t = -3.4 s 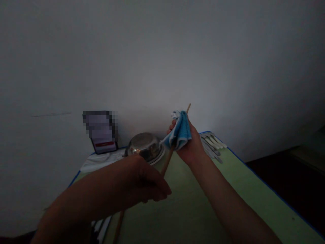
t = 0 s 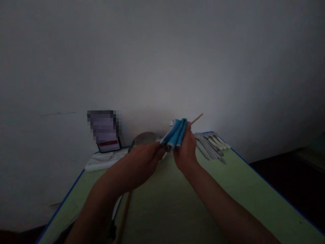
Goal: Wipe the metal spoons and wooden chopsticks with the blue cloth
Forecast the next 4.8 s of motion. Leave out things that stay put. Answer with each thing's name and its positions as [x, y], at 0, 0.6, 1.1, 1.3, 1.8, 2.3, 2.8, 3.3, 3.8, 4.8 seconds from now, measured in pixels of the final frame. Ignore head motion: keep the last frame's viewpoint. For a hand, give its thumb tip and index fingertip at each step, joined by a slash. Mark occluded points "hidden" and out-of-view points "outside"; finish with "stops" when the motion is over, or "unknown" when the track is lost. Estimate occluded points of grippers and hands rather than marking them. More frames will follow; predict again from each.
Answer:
blue cloth: [175, 133] [164, 139] [178, 127] [181, 126] [170, 137] [162, 147] [166, 162] [164, 161] [167, 160] [168, 164]
wooden chopstick: [169, 140] [160, 143] [161, 141] [160, 140] [158, 154] [168, 170] [176, 163] [177, 157] [177, 153] [182, 158]
left hand: [167, 151]/[165, 159] [158, 152]/[154, 161] [156, 152]/[153, 162] [156, 149]/[155, 157] [159, 158]/[155, 170] [150, 151]/[148, 161] [150, 132]/[149, 135] [153, 135]/[152, 138] [154, 136]/[152, 143] [156, 137]/[154, 145]
right hand: [190, 122]/[179, 126] [168, 127]/[165, 129] [188, 122]/[186, 116] [204, 115]/[188, 112] [177, 120]/[172, 125] [166, 128]/[162, 137] [159, 142]/[156, 151] [157, 144]/[158, 150] [158, 145]/[160, 149] [159, 149]/[162, 150]

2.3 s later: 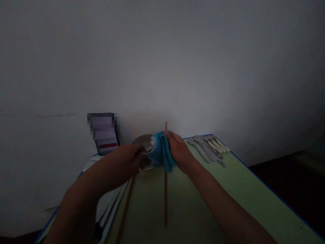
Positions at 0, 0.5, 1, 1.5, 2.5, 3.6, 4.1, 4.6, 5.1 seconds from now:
blue cloth: [160, 150] [164, 165] [162, 165] [165, 164] [166, 168] [178, 178] [177, 177] [179, 167] [176, 176]
wooden chopstick: [166, 173] [173, 166] [175, 160] [175, 157] [180, 161] [176, 161] [174, 159] [175, 155] [180, 161]
left hand: [148, 154]/[146, 164] [147, 136]/[147, 138] [151, 138]/[150, 141] [152, 139]/[150, 146] [154, 141]/[152, 148] [153, 152]/[144, 169] [154, 150]/[147, 167] [148, 161]/[144, 173] [158, 166]/[155, 178]
right hand: [164, 131]/[160, 140] [157, 145]/[154, 154] [155, 147]/[156, 153] [156, 148]/[158, 152] [157, 152]/[160, 153] [161, 163]/[161, 166] [161, 157]/[162, 163] [166, 159]/[162, 157] [162, 166]/[157, 168]

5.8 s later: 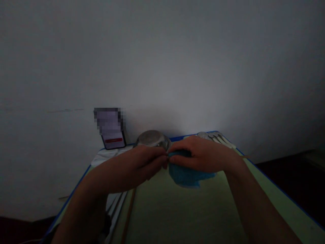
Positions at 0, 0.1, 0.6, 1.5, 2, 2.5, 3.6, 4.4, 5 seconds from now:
blue cloth: [187, 172] [187, 172] [186, 173] [188, 169] [190, 173] [194, 177] [194, 182] [195, 178] [195, 177]
wooden chopstick: [198, 156] [198, 156] [196, 155] [201, 153] [200, 156] [203, 159] [212, 157] [220, 156] [217, 157]
left hand: [169, 161]/[166, 168] [169, 161]/[166, 169] [165, 160]/[162, 170] [165, 161]/[164, 166] [165, 164]/[166, 170] [166, 164]/[167, 177] [166, 171]/[158, 187] [166, 164]/[161, 175] [168, 163]/[169, 168]
right hand: [172, 161]/[167, 161] [172, 161]/[167, 161] [171, 161]/[166, 162] [173, 160]/[166, 158] [174, 162]/[167, 163] [173, 163]/[170, 169] [172, 170]/[173, 175] [174, 164]/[174, 167] [174, 164]/[172, 166]

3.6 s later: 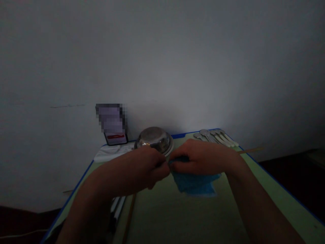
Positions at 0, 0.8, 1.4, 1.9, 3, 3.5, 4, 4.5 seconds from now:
blue cloth: [194, 180] [195, 176] [195, 176] [196, 177] [196, 177] [196, 176] [198, 170] [191, 151]
wooden chopstick: [213, 156] [222, 155] [219, 156] [217, 156] [219, 156] [218, 156] [184, 152] [181, 128]
left hand: [166, 169]/[158, 183] [167, 161]/[162, 172] [168, 160]/[170, 165] [167, 162]/[166, 167] [169, 161]/[164, 168] [168, 161]/[170, 166] [151, 145]/[153, 146] [143, 121]/[141, 113]
right hand: [173, 167]/[174, 172] [174, 162]/[175, 164] [175, 161]/[173, 164] [175, 163]/[173, 166] [175, 163]/[174, 166] [175, 162]/[174, 164] [180, 157]/[180, 158] [182, 130]/[181, 139]

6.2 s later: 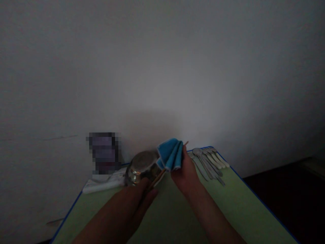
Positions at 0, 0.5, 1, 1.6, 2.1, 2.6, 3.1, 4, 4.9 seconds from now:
blue cloth: [170, 155] [154, 157] [156, 162] [170, 163] [170, 165] [182, 140] [156, 154] [151, 147] [155, 151]
wooden chopstick: [159, 178] [142, 173] [144, 174] [133, 173] [132, 173] [133, 169] [150, 176] [147, 173] [147, 175]
left hand: [155, 192]/[154, 197] [139, 185]/[142, 186] [139, 186]/[143, 186] [129, 185]/[133, 187] [129, 186]/[134, 186] [134, 177]/[133, 189] [149, 184]/[150, 191] [145, 181]/[149, 186] [148, 185]/[151, 190]
right hand: [183, 144]/[174, 143] [172, 146]/[162, 147] [170, 154]/[170, 147] [181, 156]/[174, 149] [176, 148]/[171, 150] [194, 138]/[188, 136] [163, 153]/[164, 152] [155, 172]/[160, 145] [160, 167]/[151, 153]

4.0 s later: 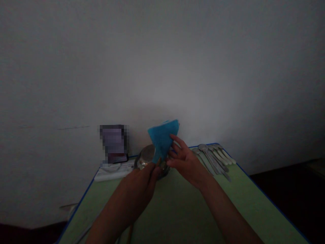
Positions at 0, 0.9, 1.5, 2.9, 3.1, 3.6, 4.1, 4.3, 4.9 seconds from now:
blue cloth: [163, 138] [166, 143] [182, 137] [172, 146] [176, 146] [183, 194] [183, 194] [183, 194] [185, 191]
wooden chopstick: [159, 163] [160, 164] [165, 158] [165, 156] [166, 157] [158, 158] [152, 161] stops
left hand: [159, 170]/[161, 175] [161, 174]/[163, 179] [158, 171]/[158, 179] [155, 169]/[159, 168] [153, 171]/[156, 175] [152, 168]/[152, 176] [149, 168]/[149, 174] [146, 168]/[147, 174] [148, 169]/[147, 176]
right hand: [169, 161]/[172, 137] [171, 158]/[163, 144] [183, 147]/[179, 134] [179, 142]/[171, 137] [183, 139]/[175, 135] [178, 145]/[171, 144] [173, 154]/[168, 151] [170, 182]/[162, 183] [174, 190]/[173, 187]

